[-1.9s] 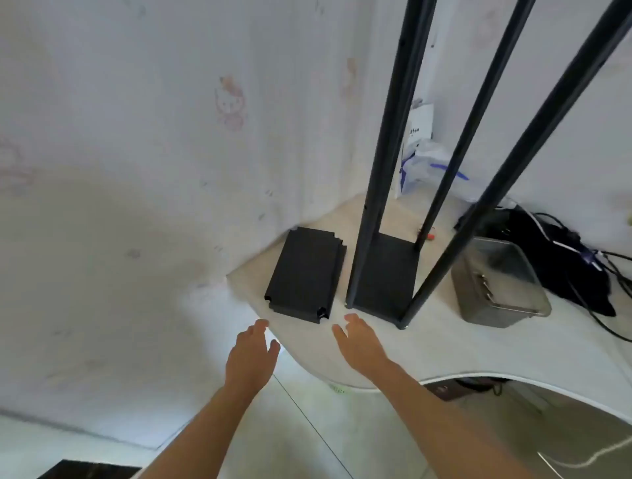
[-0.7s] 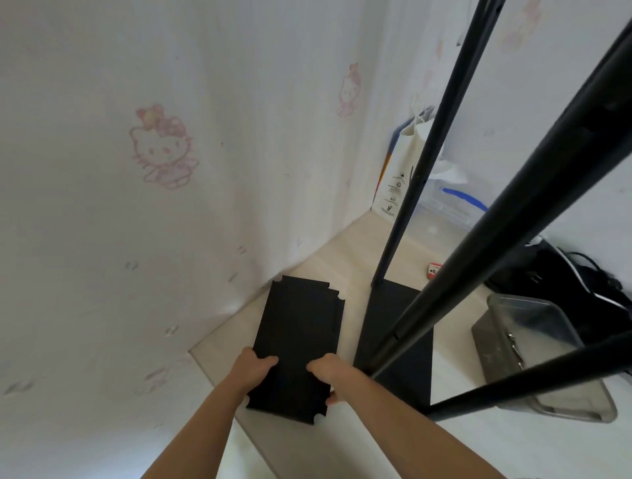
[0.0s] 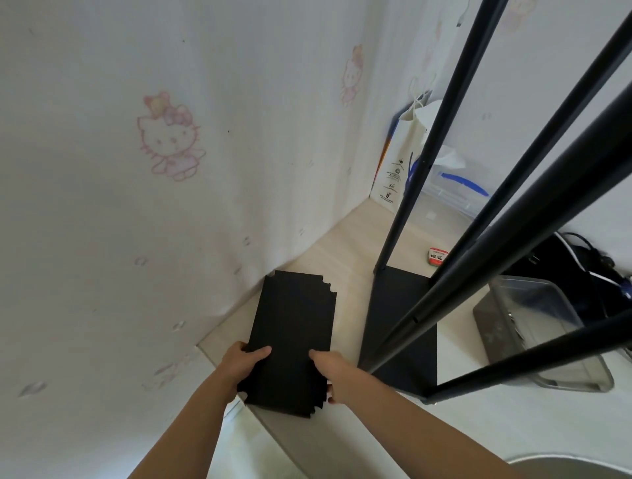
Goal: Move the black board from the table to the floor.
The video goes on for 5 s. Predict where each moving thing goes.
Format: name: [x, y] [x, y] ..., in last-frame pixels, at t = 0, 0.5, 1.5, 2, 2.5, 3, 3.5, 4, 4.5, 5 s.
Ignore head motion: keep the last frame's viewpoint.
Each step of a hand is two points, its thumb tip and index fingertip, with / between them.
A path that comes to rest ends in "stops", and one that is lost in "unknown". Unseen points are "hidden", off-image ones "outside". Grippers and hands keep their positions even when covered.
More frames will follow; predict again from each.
stack of black notched boards: [290, 341] [273, 364] outside outside outside outside outside outside outside outside
left hand: [271, 349]/[256, 352] [245, 371]/[243, 370] outside outside outside outside outside outside outside outside
right hand: [314, 353]/[322, 362] [305, 388]/[316, 382] outside outside outside outside outside outside outside outside

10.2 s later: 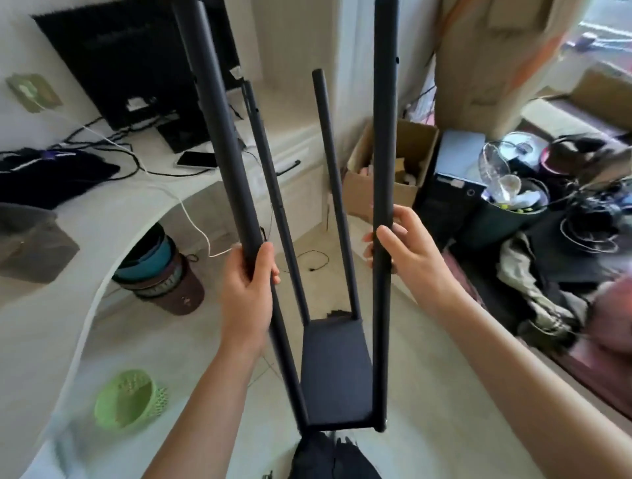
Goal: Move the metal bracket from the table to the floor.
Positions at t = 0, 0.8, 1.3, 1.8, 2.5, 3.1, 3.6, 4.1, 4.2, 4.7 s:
black four-post metal bracket: [338, 370] [425, 452] [443, 441] [436, 420] [436, 395] [438, 395] [438, 392] [431, 384] stops
left hand: [267, 242]/[272, 258] [453, 336]/[452, 334] [469, 377]/[476, 371] [444, 374]/[446, 369] [441, 380]/[447, 376] [454, 386]/[459, 384] [451, 407]/[451, 396] [449, 414]/[448, 398] [450, 413]/[451, 397] [383, 413]/[385, 408]
right hand: [378, 227]/[373, 212] [541, 395]/[547, 382] [555, 416]/[560, 407] [516, 398]/[518, 384] [509, 404]/[508, 393] [506, 422]/[505, 410] [498, 432]/[499, 421] [512, 436]/[511, 420] [514, 431]/[511, 416] [424, 393]/[420, 384]

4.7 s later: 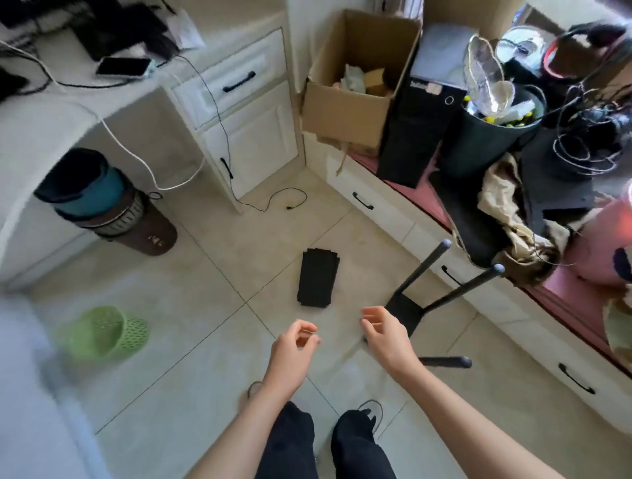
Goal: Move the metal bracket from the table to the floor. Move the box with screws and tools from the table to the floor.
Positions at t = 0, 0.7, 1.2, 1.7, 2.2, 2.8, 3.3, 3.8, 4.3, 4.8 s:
left hand: [316, 338]/[317, 333] [51, 336]/[40, 322] outside outside outside outside outside outside outside outside
right hand: [362, 318]/[361, 310] [108, 280]/[114, 272] outside outside outside outside outside outside outside [22, 114]/[7, 113]

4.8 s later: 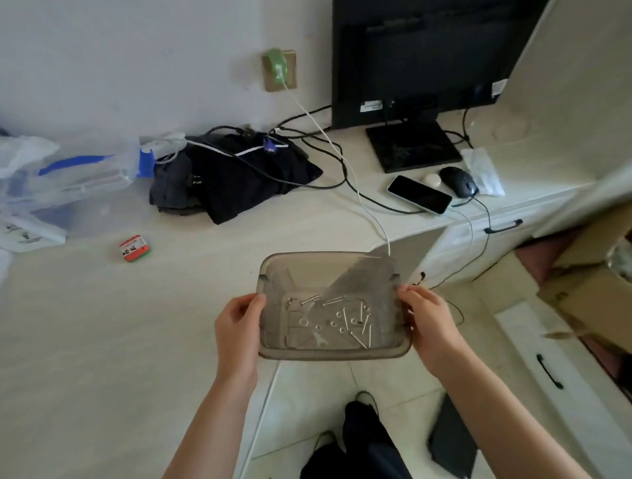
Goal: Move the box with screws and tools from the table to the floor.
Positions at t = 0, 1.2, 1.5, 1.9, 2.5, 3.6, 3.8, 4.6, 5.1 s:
gray plastic box with screws and tools: [333, 306] outside outside outside outside outside outside outside outside
left hand: [260, 297]/[263, 297] outside outside outside outside outside outside outside outside
right hand: [399, 295]/[390, 291] outside outside outside unknown

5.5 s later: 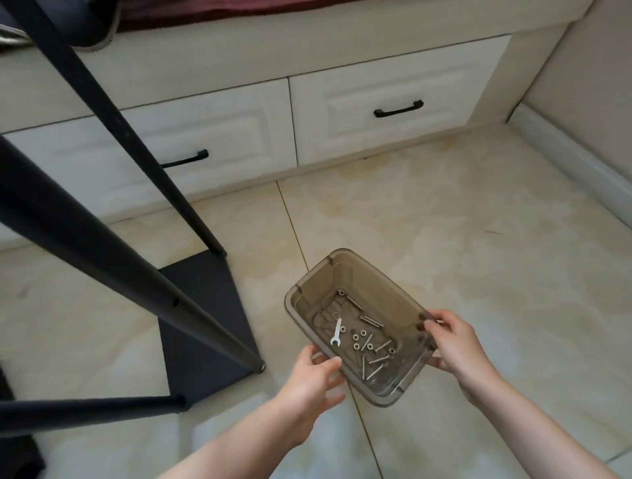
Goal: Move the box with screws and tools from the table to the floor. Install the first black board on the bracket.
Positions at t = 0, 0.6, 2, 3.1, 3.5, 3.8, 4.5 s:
black four-post metal bracket: [205, 326] [205, 326] [205, 326] [95, 434] outside outside outside
gray plastic box with screws and tools: [359, 326] [337, 265] [289, 342] stops
left hand: [337, 362]/[336, 348] [301, 298]/[294, 265] outside outside outside outside outside
right hand: [428, 322]/[417, 317] [385, 294]/[382, 291] [103, 333]/[138, 260] outside unknown

